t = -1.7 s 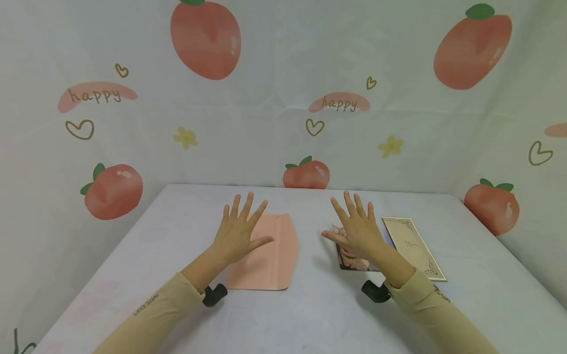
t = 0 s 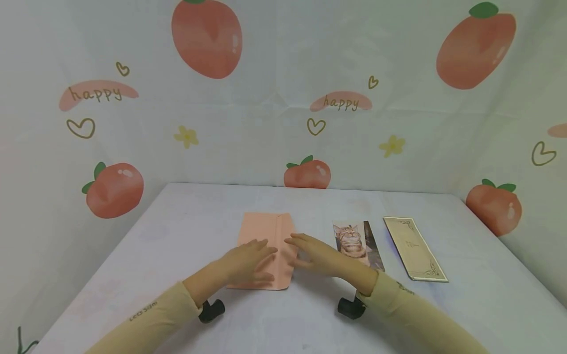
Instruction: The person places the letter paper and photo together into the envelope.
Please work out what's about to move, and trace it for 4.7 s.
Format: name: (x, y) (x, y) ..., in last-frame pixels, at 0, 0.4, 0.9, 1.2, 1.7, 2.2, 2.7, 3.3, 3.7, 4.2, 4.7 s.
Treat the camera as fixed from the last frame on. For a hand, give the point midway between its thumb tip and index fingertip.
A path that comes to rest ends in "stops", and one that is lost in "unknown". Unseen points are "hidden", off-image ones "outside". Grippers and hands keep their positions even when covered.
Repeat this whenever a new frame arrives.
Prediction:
right hand: (284, 253) (279, 259) (279, 263) stops

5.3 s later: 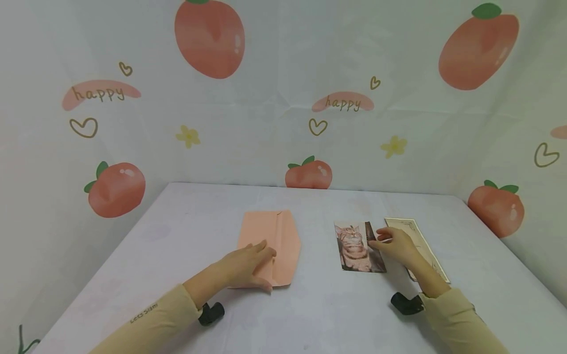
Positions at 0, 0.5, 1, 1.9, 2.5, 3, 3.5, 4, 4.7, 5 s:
cat photo: (359, 246) (359, 246) (358, 245) (357, 241) (351, 239) (346, 238) (337, 239) (330, 237) (318, 240) (314, 242)
right hand: (373, 240) (374, 246) (375, 247) (375, 236) (369, 233) (361, 232) (352, 233) (344, 231) (332, 231) (328, 233)

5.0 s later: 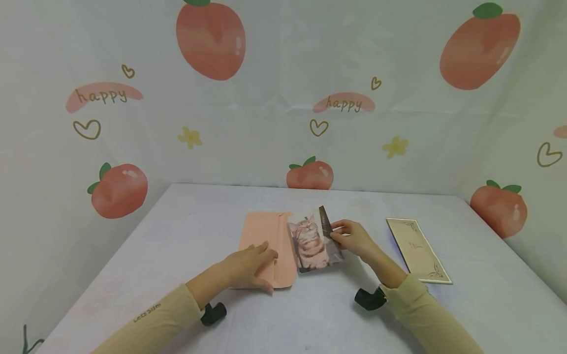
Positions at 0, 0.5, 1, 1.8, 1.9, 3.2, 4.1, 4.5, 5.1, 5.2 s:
cat photo: (315, 242) (310, 244) (305, 245) (296, 246) (294, 246) (286, 246) (284, 246) stops
right hand: (330, 233) (323, 235) (318, 236) (307, 236) (306, 236) (295, 238) (290, 240) (287, 242) (282, 243) (281, 243)

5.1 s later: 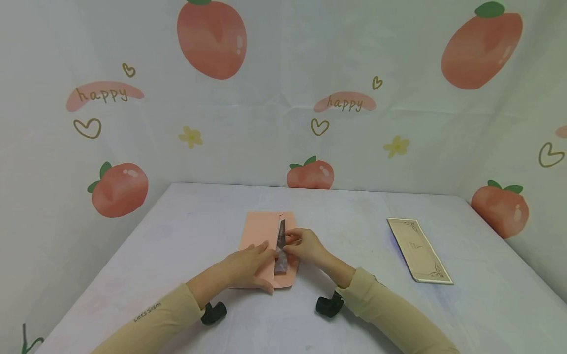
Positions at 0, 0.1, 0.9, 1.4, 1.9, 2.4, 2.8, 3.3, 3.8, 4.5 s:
right hand: (282, 243) (282, 243) (276, 244) (276, 244) (275, 245) (282, 242) (298, 241) (331, 233) (370, 225) (420, 230)

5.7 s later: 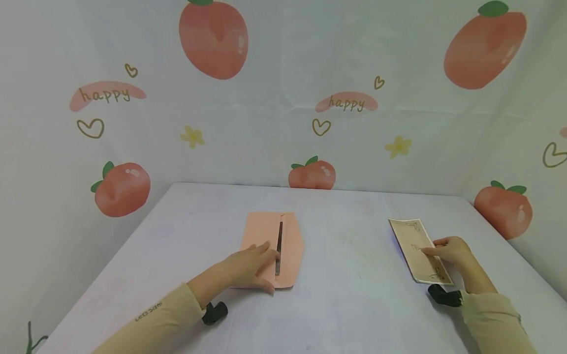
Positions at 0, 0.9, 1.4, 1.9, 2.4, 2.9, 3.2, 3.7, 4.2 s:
cream letter paper with ornate border: (420, 251) (415, 243) (412, 239) (401, 235) (391, 234) (384, 233) (380, 232) (370, 233) (362, 234)

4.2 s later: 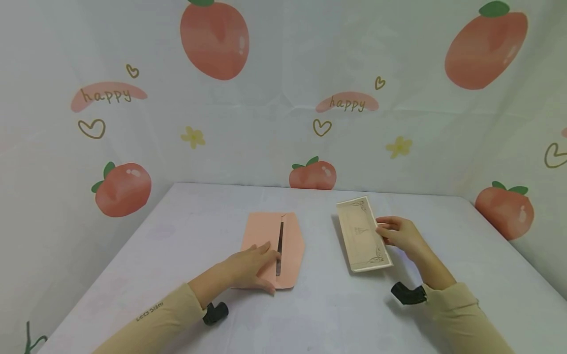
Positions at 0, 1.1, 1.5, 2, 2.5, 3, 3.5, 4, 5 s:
cream letter paper with ornate border: (363, 234) (346, 236) (339, 238) (330, 240) (323, 242) (319, 244) (314, 244) (310, 244) (304, 245)
right hand: (375, 227) (357, 227) (350, 228) (341, 229) (334, 229) (328, 231) (324, 232) (319, 231) (313, 231)

